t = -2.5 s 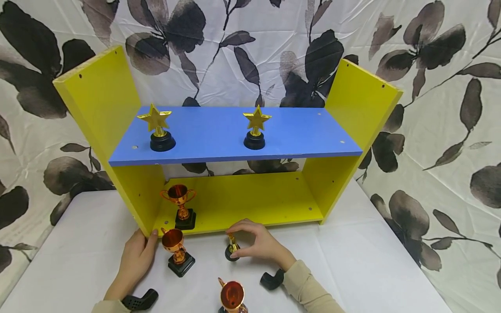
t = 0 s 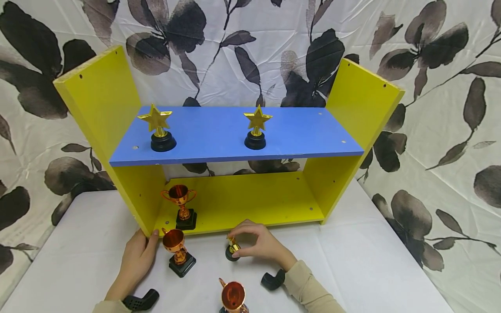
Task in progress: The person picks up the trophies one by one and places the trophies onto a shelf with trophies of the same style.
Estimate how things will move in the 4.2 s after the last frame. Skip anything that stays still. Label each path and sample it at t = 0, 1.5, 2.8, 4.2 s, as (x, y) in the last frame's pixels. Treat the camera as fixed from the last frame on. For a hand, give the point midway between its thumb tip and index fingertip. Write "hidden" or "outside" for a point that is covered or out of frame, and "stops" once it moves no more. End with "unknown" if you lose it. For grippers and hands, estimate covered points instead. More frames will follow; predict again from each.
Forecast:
gold star trophy with round black base: (233, 248) (234, 249) (237, 244) (245, 237)
right hand: (224, 244) (224, 244) (227, 239) (235, 231)

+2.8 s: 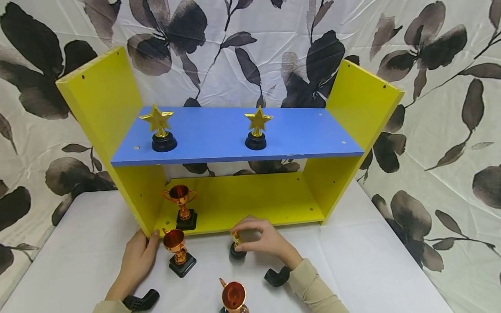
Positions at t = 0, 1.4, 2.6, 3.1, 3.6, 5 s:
gold star trophy with round black base: (237, 244) (245, 238) (247, 237) (250, 235) (254, 233) (271, 223)
right hand: (228, 239) (235, 231) (237, 231) (241, 229) (245, 225) (262, 215)

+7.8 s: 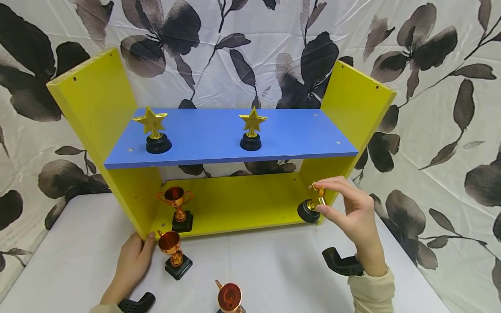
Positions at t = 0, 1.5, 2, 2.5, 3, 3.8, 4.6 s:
gold star trophy with round black base: (313, 203) (324, 169) (325, 154) (326, 141) (322, 135) (320, 134) (317, 131)
right hand: (309, 195) (322, 158) (323, 142) (324, 128) (317, 122) (315, 122) (314, 116)

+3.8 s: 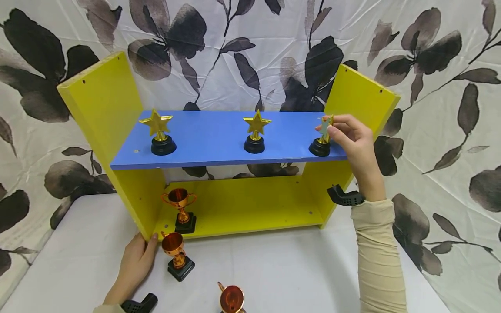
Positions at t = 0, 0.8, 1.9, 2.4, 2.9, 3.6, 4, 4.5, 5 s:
right hand: (318, 125) (317, 120) (320, 123) (320, 123) (320, 123) (312, 134) stops

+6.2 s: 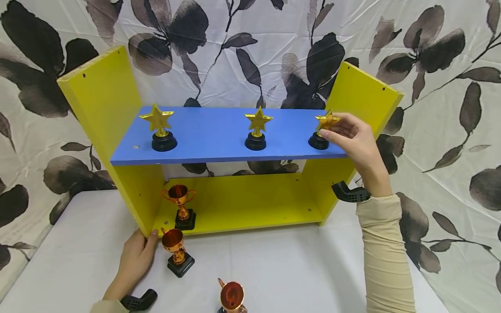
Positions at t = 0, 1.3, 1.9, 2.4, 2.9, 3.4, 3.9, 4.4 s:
right hand: (315, 126) (337, 147) (328, 159) (314, 170) (294, 178) (270, 195) (238, 231) (219, 276)

